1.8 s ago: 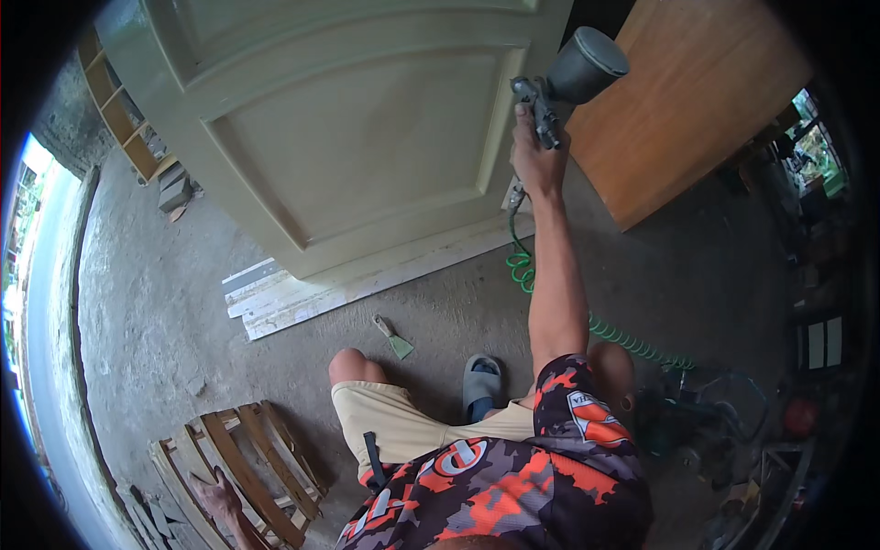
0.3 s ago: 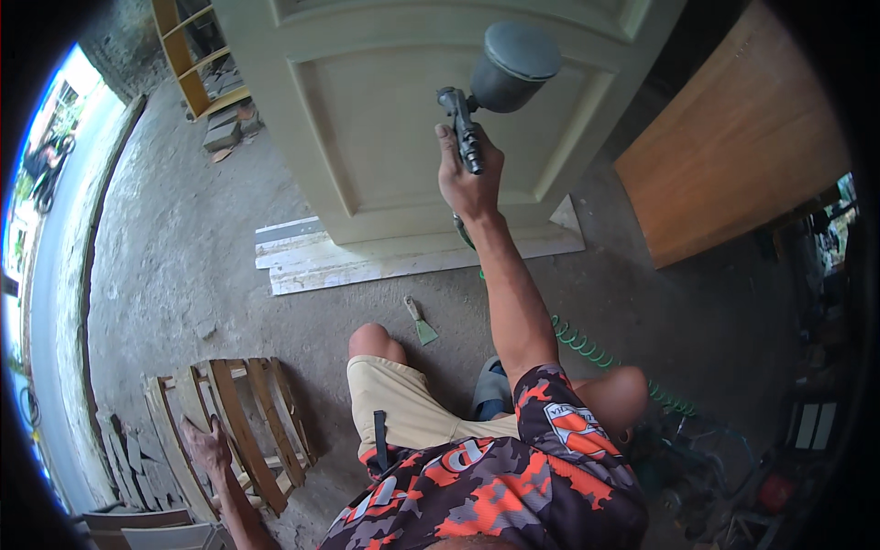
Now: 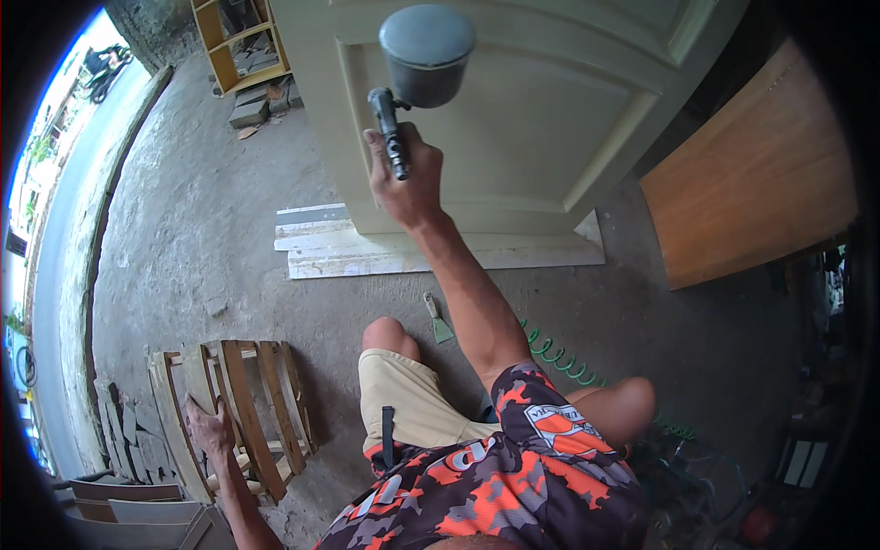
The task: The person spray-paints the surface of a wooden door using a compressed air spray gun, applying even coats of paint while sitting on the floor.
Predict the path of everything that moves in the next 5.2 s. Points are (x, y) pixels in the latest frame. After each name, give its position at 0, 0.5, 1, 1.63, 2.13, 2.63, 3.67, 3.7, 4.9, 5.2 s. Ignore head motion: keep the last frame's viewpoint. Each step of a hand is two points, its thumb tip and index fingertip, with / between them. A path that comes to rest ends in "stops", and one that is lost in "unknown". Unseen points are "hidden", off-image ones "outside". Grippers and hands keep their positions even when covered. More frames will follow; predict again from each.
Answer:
metal spray gun with paint cup and air hose: (393, 110) (292, 125) (484, 102) (655, 134) (712, 166) (694, 171) (607, 134) (592, 131) (518, 129) (638, 159)
right hand: (368, 132)/(385, 149) (280, 157)/(297, 158) (455, 110)/(459, 115) (630, 134)/(625, 134) (690, 160)/(680, 174) (680, 168)/(676, 193) (581, 139)/(578, 146) (565, 137)/(564, 145) (491, 138)/(497, 154) (616, 161)/(612, 178)

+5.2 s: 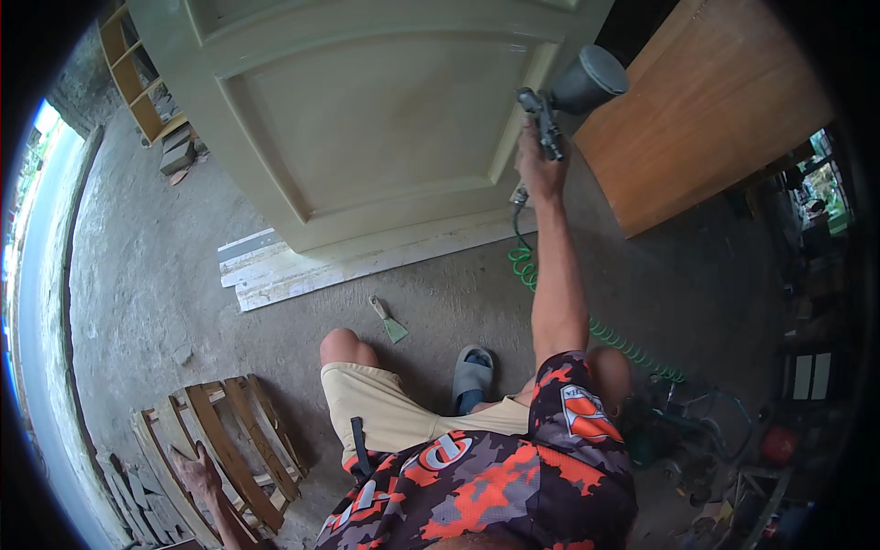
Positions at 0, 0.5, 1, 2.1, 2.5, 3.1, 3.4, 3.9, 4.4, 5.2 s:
metal spray gun with paint cup and air hose: (547, 111) (630, 123) (587, 110) (243, 159) (186, 190) (342, 125) (484, 110) (600, 109) (623, 123) (505, 104)
left hand: (197, 445)/(167, 446) (194, 444)/(166, 446) (195, 445)/(167, 448) (202, 450)/(172, 451) (203, 452)/(173, 453) (197, 453)/(167, 453) (192, 463)/(165, 460) unknown
right hand: (523, 119)/(523, 138) (613, 119)/(612, 143) (564, 112)/(564, 133) (224, 183)/(241, 193) (189, 217)/(201, 215) (315, 145)/(325, 157) (458, 111)/(462, 137) (594, 110)/(594, 129) (611, 122)/(610, 138) (493, 108)/(497, 140)

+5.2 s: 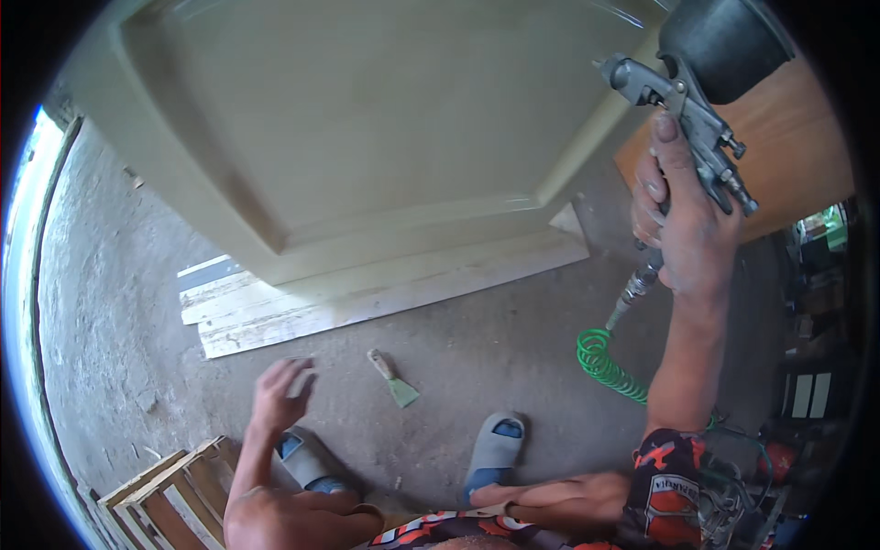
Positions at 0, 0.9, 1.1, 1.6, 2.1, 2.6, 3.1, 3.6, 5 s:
metal spray gun with paint cup and air hose: (687, 104) (85, 224) (82, 256) (350, 148) (693, 162) (729, 168) (725, 174) (697, 174) (99, 288)
left hand: (309, 380)/(308, 364) (338, 393)/(342, 382) (329, 397)/(329, 390) (324, 431)/(324, 419) (323, 458)/(317, 444) (313, 454)/(305, 439) (310, 457)/(300, 441) (312, 458)/(303, 442) (344, 447)/(336, 435)
right hand: (662, 105)/(655, 166) (84, 276)/(98, 254) (92, 313)/(92, 292) (278, 199)/(328, 219) (669, 159)/(658, 193) (716, 166)/(708, 186) (710, 161)/(700, 179) (669, 170)/(653, 185) (132, 320)/(129, 296)

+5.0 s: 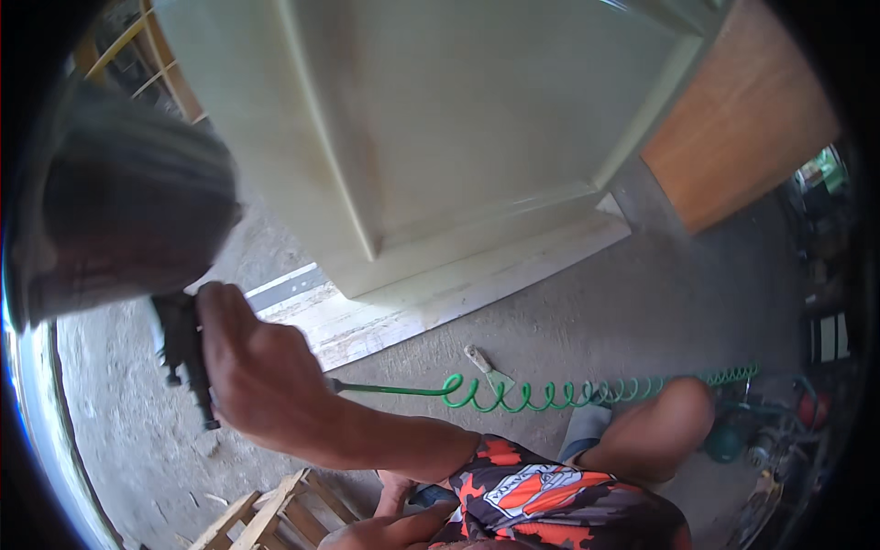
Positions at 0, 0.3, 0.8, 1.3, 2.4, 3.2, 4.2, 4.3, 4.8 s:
metal spray gun with paint cup and air hose: (172, 302) (236, 243) (559, 131) (671, 136) (673, 153) (700, 159) (704, 146) (708, 149) (686, 161)
left hand: (424, 453)/(412, 444) (404, 448)/(394, 437) (401, 448)/(397, 436) (395, 448)/(388, 436) (390, 449)/(381, 436) stops
right hand: (223, 341)/(224, 306) (239, 300)/(252, 286) (522, 150)/(513, 164) (648, 133)/(641, 154) (657, 162)/(657, 168) (682, 161)/(673, 161) (690, 139)/(686, 156) (692, 141)/(688, 159) (668, 160)/(657, 176)

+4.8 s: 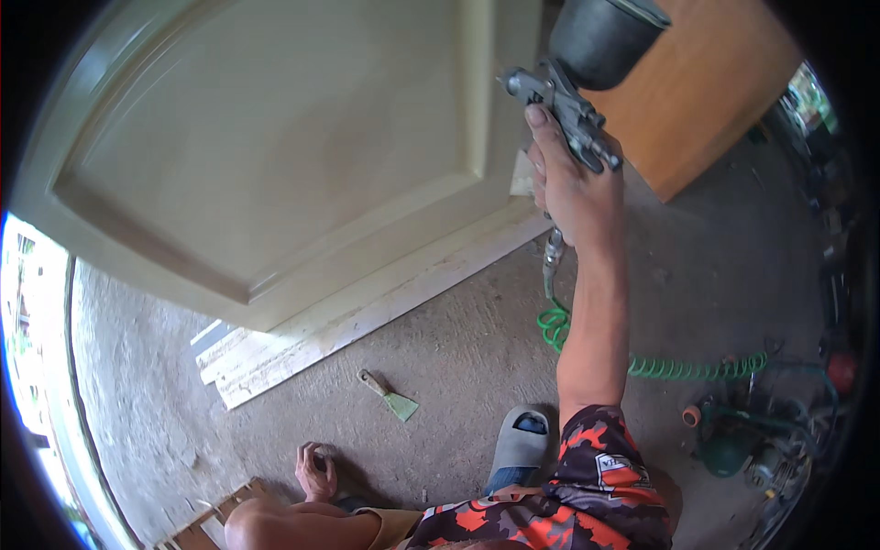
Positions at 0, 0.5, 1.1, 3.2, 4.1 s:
metal spray gun with paint cup and air hose: (571, 102) (312, 170) (140, 313) (524, 102) (634, 87)
right hand: (530, 112)/(525, 143) (276, 205)/(305, 231) (134, 344)/(153, 345) (477, 116)/(479, 135) (602, 79)/(603, 106)

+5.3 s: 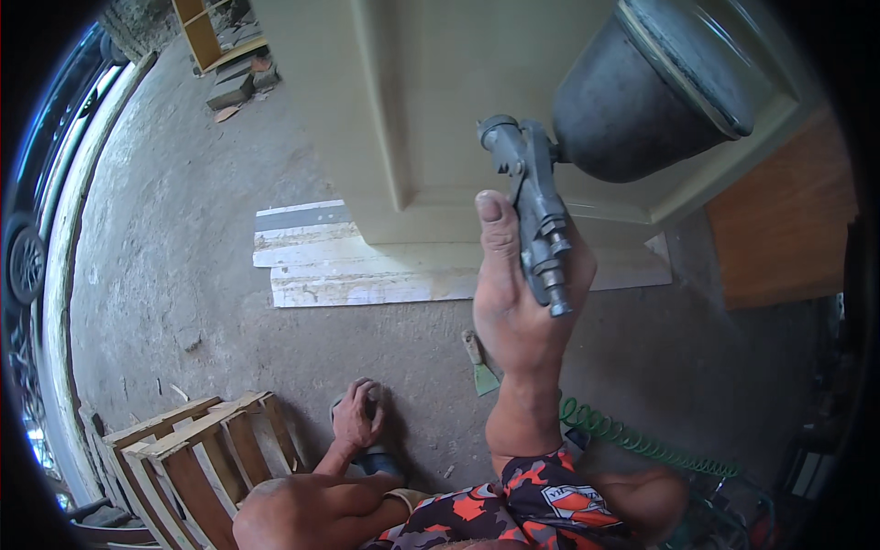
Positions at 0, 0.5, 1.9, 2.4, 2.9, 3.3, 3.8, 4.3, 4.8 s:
metal spray gun with paint cup and air hose: (539, 176) (299, 194) (674, 206) (763, 242) (770, 233) (773, 240) (751, 239) (682, 222) (463, 209)
left hand: (380, 408)/(374, 385) (385, 413)/(379, 388) (367, 405)/(365, 384) (362, 403)/(361, 383) (359, 401)/(358, 383) (363, 402)/(360, 383) (360, 404)/(358, 385) (371, 407)/(366, 387) (380, 409)/(373, 387)
right hand: (479, 194)/(494, 225) (261, 225)/(290, 241) (648, 210)/(642, 231) (753, 239)/(738, 256) (764, 228)/(753, 241) (764, 229)/(753, 239) (738, 233)/(725, 250) (651, 225)/(640, 243) (407, 232)/(428, 254)

